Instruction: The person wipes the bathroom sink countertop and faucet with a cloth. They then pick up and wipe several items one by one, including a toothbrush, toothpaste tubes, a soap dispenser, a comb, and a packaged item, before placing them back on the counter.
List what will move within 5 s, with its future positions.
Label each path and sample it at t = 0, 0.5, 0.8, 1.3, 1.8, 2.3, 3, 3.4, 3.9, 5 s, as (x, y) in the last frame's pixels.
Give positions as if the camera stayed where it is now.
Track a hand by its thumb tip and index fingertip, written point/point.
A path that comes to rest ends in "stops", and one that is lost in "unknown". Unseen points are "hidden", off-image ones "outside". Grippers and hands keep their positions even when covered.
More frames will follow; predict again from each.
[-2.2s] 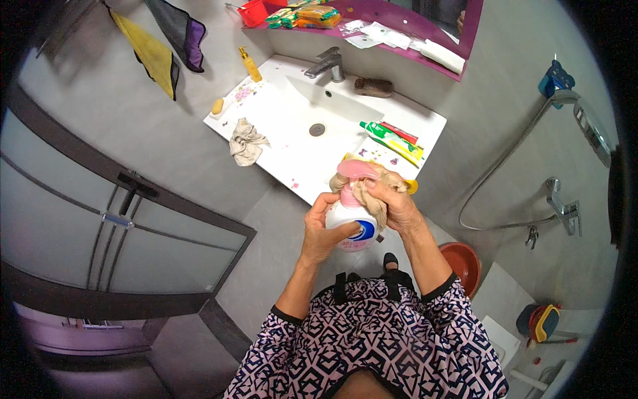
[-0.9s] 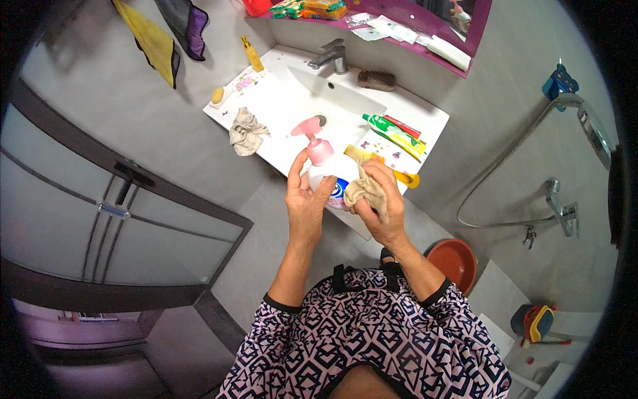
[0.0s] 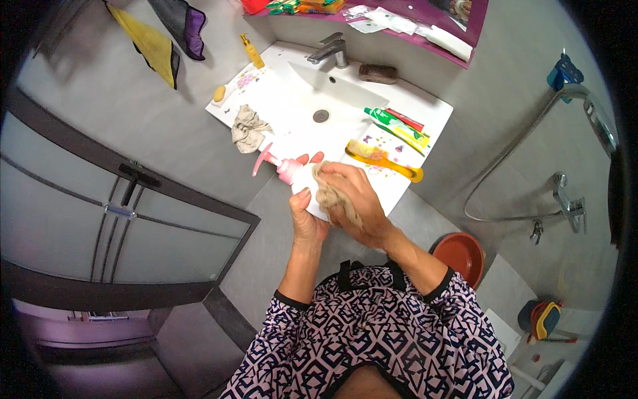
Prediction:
white soap dispenser with pink pump: (306, 184) (308, 194) (307, 193) (316, 189) (312, 185) (306, 174) (333, 174) (393, 120) (435, 104) (450, 109)
beige wiping cloth: (334, 197) (346, 197) (347, 210) (346, 190) (346, 208) (350, 210) (353, 220) (354, 226) stops
left hand: (304, 190)/(304, 155) (302, 203)/(300, 162) (318, 197)/(291, 167) (316, 197)/(315, 164) (299, 182)/(305, 165) (306, 172)/(288, 156) (353, 178)/(320, 158) (363, 198)/(328, 159) (362, 231)/(339, 204) (360, 219)/(335, 194)
right hand: (329, 202)/(324, 175) (347, 179)/(326, 174) (345, 198)/(329, 198) (340, 198)/(336, 179) (342, 219)/(341, 191) (349, 214)/(347, 193) (347, 206)/(351, 163) (393, 144)/(404, 109) (435, 118)/(445, 98) (340, 107)/(339, 102)

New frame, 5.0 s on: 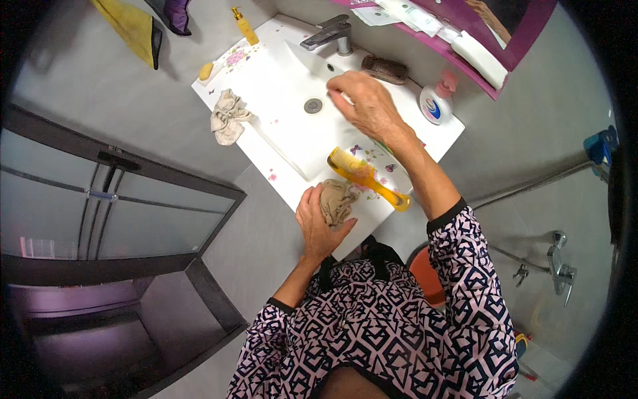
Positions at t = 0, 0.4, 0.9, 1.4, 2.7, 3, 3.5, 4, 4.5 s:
orange packaged soap bars: hidden hidden hidden hidden (375, 173) (377, 167) (389, 158) (393, 152) (395, 151)
left hand: (345, 213)/(321, 186) (324, 192)/(304, 176) (332, 204)/(318, 190) (335, 210)/(322, 195) (351, 176)/(344, 162) (362, 140)/(356, 140) (388, 114)/(383, 121) (341, 144)/(335, 139) (310, 164)/(304, 157)
right hand: (337, 97)/(336, 91) (333, 44)/(336, 26) outside outside (377, 197)/(397, 170) (380, 189)/(402, 165) (390, 184)/(410, 160) (394, 176)/(412, 150) (399, 173)/(412, 145)

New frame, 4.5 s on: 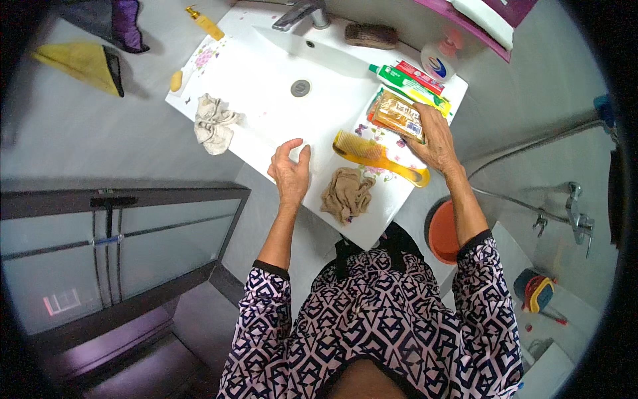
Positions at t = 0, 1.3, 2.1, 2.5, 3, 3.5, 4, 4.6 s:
beige wiping cloth: (347, 195) (376, 172) (378, 178) (315, 182) (380, 157) (335, 168) (331, 175) (364, 174)
yellow comb: (379, 160) (379, 160) (346, 165) (356, 176) (351, 172) (362, 159) (365, 163) (332, 184)
orange packaged soap bars: (398, 116) (348, 109) stops
left hand: (308, 149)/(301, 144) (349, 157)/(351, 146) (316, 147)/(314, 148) (307, 174)/(314, 166) (320, 169)/(327, 157) (314, 164)/(332, 153) (311, 168)/(328, 155) (296, 162)/(314, 153)
right hand: (408, 139)/(415, 105) (374, 191)/(368, 174) (384, 189)/(376, 168) (328, 188)/(319, 171) (377, 167)/(377, 148) (341, 178)/(335, 161) (329, 183)/(324, 171) (374, 181)/(368, 161)

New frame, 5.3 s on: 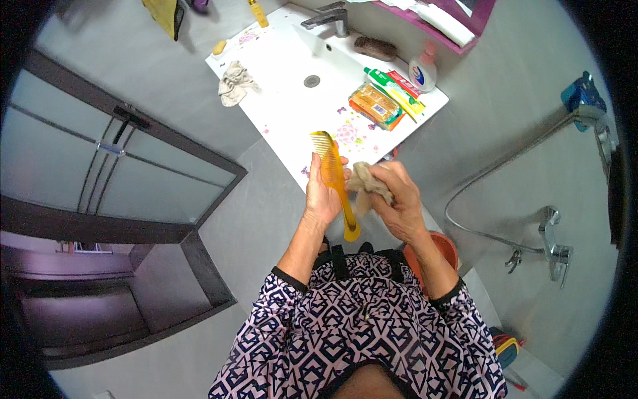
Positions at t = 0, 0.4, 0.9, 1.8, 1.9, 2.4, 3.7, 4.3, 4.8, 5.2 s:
beige wiping cloth: (368, 186) (339, 147) (332, 176) (339, 172) (349, 187) (353, 181) (377, 202) (374, 155) (371, 157) (379, 148)
yellow comb: (337, 183) (343, 192) (337, 188) (324, 160) (327, 164) (331, 154) (335, 144) (353, 168) (358, 176) (363, 177)
left hand: (312, 154)/(337, 147) (321, 159)/(354, 153) (305, 156)/(336, 146) (304, 139)/(320, 135) (302, 136)/(318, 133) (312, 122)/(321, 113) (345, 142)/(355, 143) (362, 177)/(366, 184) (367, 181)/(367, 191) (369, 188)/(366, 196)
right hand: (368, 197)/(369, 171) (346, 156)/(341, 135) (341, 192)/(332, 174) (342, 188)/(343, 168) (347, 203)/(351, 180) (346, 189)/(344, 185) (377, 189)/(368, 188) (379, 153)/(382, 127) (377, 167)/(384, 138) (383, 153)/(382, 132)

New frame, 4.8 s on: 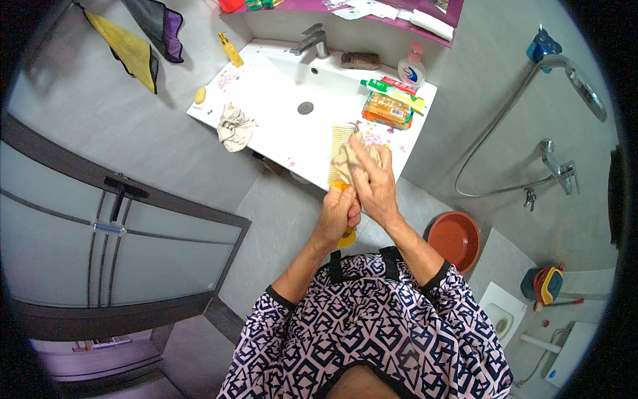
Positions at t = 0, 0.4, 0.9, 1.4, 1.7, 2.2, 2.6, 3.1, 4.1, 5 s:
beige wiping cloth: (348, 161) (354, 151) (331, 166) (356, 164) (328, 165) (354, 130) (370, 148) (359, 162) (323, 188) (304, 167)
yellow comb: (342, 183) (346, 182) (328, 182) (345, 183) (328, 186) (331, 189) (318, 184) (321, 187) (284, 196) (317, 198)
left hand: (351, 185)/(355, 195) (354, 191)/(354, 200) (340, 187)/(345, 185) (348, 192)/(351, 208) (331, 186)/(342, 205) (330, 191)/(336, 215) (318, 185)/(327, 208) (325, 190)/(332, 209) (275, 194)/(296, 203) (304, 188)/(324, 202)
right hand: (357, 169)/(355, 140) (359, 154)/(352, 135) (345, 174)/(341, 149) (358, 149)/(356, 130) (334, 170)/(323, 157) (355, 142)/(350, 126) (364, 154)/(365, 133) (371, 161)/(370, 142) (324, 195)/(318, 184) (313, 185)/(299, 170)

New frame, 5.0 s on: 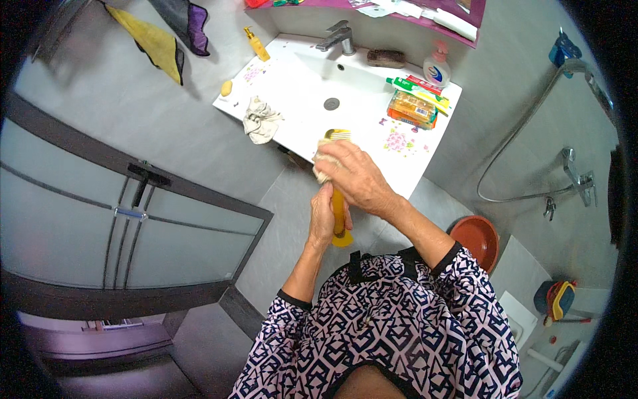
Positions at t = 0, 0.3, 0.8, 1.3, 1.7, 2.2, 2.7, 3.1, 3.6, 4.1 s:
beige wiping cloth: (327, 162) (336, 160) (347, 203) (344, 217) (343, 176) (332, 157) (342, 160) (333, 217) (339, 179) (346, 207)
yellow comb: (339, 195) (325, 177) (320, 173) (325, 177) (342, 190) (345, 231) (341, 195) (323, 187) (320, 166) (321, 176)
left hand: (326, 184)/(346, 199) (317, 177)/(334, 170) (310, 174)/(326, 164) (314, 170)/(312, 159) (318, 174)/(345, 169) (322, 181)/(349, 181) (329, 183)/(346, 176) (308, 185)/(331, 177) (314, 177)/(335, 159) (300, 170)/(321, 157)
right hand: (335, 180)/(321, 165) (346, 169)/(340, 147) (350, 213)/(343, 193) (350, 232)/(336, 222) (351, 187)/(340, 170) (341, 176)/(332, 151) (351, 172)/(346, 142) (338, 237)/(330, 205) (338, 175)/(341, 157) (343, 219)/(347, 200)

